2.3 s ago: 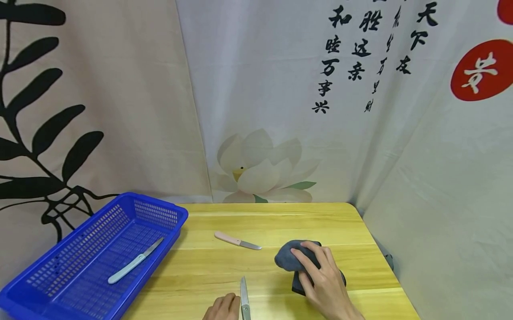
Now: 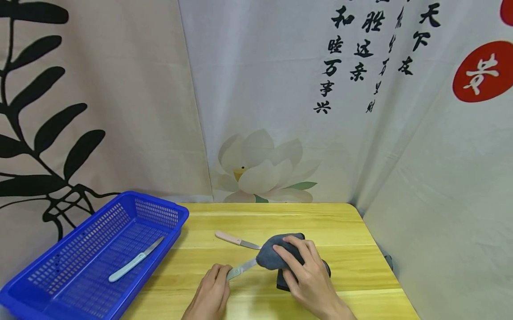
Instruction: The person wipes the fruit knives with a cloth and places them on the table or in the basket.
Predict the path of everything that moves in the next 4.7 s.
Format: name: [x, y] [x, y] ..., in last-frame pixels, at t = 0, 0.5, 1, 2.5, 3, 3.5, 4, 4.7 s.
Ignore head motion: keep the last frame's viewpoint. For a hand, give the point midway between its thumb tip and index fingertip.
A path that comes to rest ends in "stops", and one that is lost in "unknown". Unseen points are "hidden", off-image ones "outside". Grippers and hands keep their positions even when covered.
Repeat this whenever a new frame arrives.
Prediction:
dark grey cloth: [289, 258] [269, 262] [268, 263] [269, 265] [268, 265] [278, 259] [290, 255] [275, 263]
left hand: [226, 273] [231, 267] [231, 267] [230, 267] [232, 263] [232, 265] [230, 264] [231, 269]
right hand: [273, 254] [249, 265] [250, 269] [249, 267] [247, 268] [258, 260] [272, 256] [256, 266]

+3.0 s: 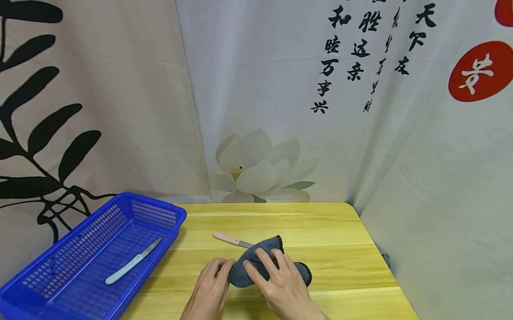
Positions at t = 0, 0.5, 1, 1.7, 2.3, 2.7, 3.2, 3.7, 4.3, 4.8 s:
dark grey cloth: [266, 265] [277, 259] [289, 255] [273, 263] [272, 264] [280, 259] [295, 254] [278, 258] [269, 263] [282, 257]
right hand: [246, 269] [257, 261] [270, 256] [254, 266] [253, 267] [261, 260] [277, 252] [259, 260] [250, 267] [263, 259]

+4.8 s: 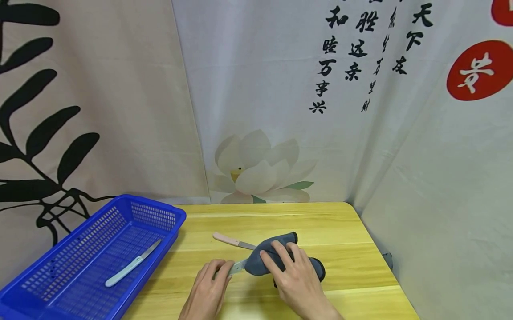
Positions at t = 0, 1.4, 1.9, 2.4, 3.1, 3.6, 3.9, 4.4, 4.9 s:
green-handled fruit knife: [236, 268] hidden hidden [234, 266] [230, 260] [241, 264] [244, 267] [239, 287] [246, 277]
dark grey cloth: [281, 257] [267, 266] [270, 262] [280, 255] [302, 247] [298, 249] [284, 256] [271, 259] [278, 249]
left hand: [229, 268] [232, 265] [230, 268] [227, 266] [224, 262] [236, 265] [239, 265] [242, 266] [242, 269]
right hand: [263, 260] [248, 270] [251, 266] [261, 258] [286, 242] [284, 246] [269, 259] [254, 266] [260, 254]

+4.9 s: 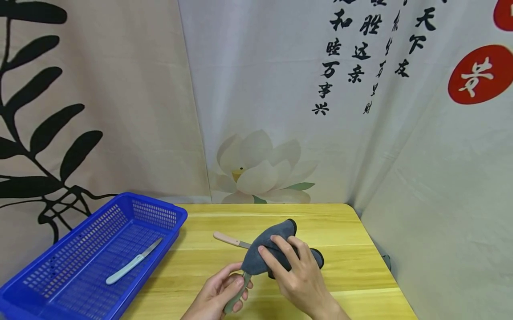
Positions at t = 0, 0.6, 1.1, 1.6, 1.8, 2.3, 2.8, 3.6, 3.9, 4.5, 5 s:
green-handled fruit knife: [246, 277] [249, 275] [243, 271] [236, 293] [238, 288] [244, 276] [247, 273] [240, 270] [238, 271] [237, 285] [244, 272]
dark grey cloth: [279, 250] [290, 236] [281, 252] [271, 259] [274, 256] [277, 248] [286, 237] [288, 245] [271, 262] [273, 256] [281, 244]
right hand: [261, 254] [272, 236] [264, 256] [254, 266] [256, 262] [260, 255] [267, 240] [271, 248] [253, 269] [255, 262] [263, 248]

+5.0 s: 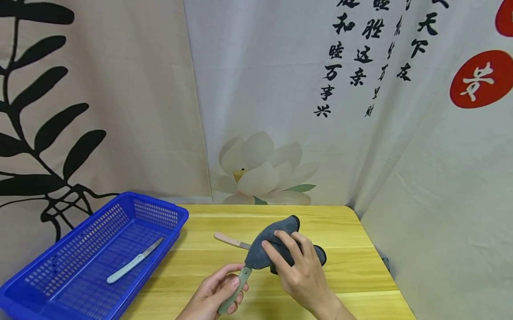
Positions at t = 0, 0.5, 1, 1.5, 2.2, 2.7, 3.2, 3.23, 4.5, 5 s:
dark grey cloth: [282, 244] [301, 230] [278, 255] [272, 260] [279, 250] [285, 241] [293, 238] [291, 239] [280, 251] [287, 242]
right hand: [265, 248] [282, 230] [261, 262] [255, 268] [260, 256] [267, 245] [275, 240] [273, 243] [262, 256] [267, 247]

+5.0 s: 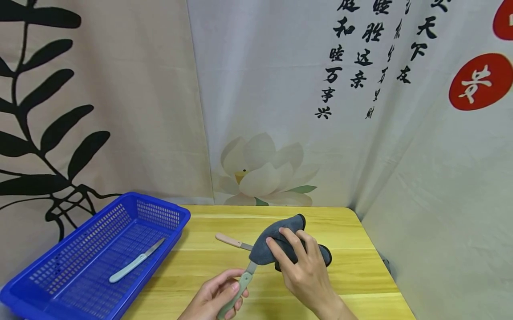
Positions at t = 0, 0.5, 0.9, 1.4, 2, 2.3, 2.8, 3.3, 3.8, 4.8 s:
green-handled fruit knife: [247, 277] [243, 281] [216, 268] [165, 230] [116, 214] [107, 221] [104, 228] [122, 251] stops
dark grey cloth: [288, 242] [299, 232] [303, 241] [303, 252] [306, 258] [306, 260] [306, 261] [306, 261] [313, 264] [322, 272]
left hand: [240, 276] [237, 280] [211, 266] [159, 228] [111, 215] [103, 220] [98, 226] [106, 218] [154, 208] [231, 233]
right hand: [269, 246] [281, 233] [286, 240] [287, 250] [290, 256] [289, 257] [289, 258] [289, 258] [295, 260] [306, 267]

